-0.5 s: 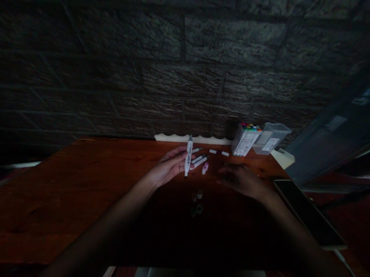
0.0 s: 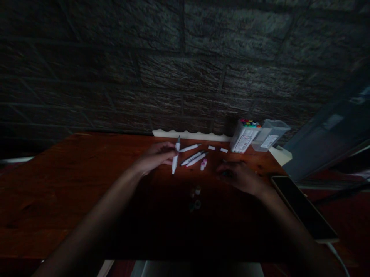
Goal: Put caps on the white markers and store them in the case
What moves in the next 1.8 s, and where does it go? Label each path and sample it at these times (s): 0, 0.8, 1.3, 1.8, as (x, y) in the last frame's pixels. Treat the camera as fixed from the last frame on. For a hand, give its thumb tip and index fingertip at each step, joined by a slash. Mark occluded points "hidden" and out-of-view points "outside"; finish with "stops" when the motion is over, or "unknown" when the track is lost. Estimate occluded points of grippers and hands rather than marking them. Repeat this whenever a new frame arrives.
white marker with gray tip: (176, 155) (175, 171) (179, 179) (179, 179)
left hand: (179, 154)/(178, 150) (182, 160)/(179, 163) (188, 165)/(187, 168) (190, 167)/(189, 169)

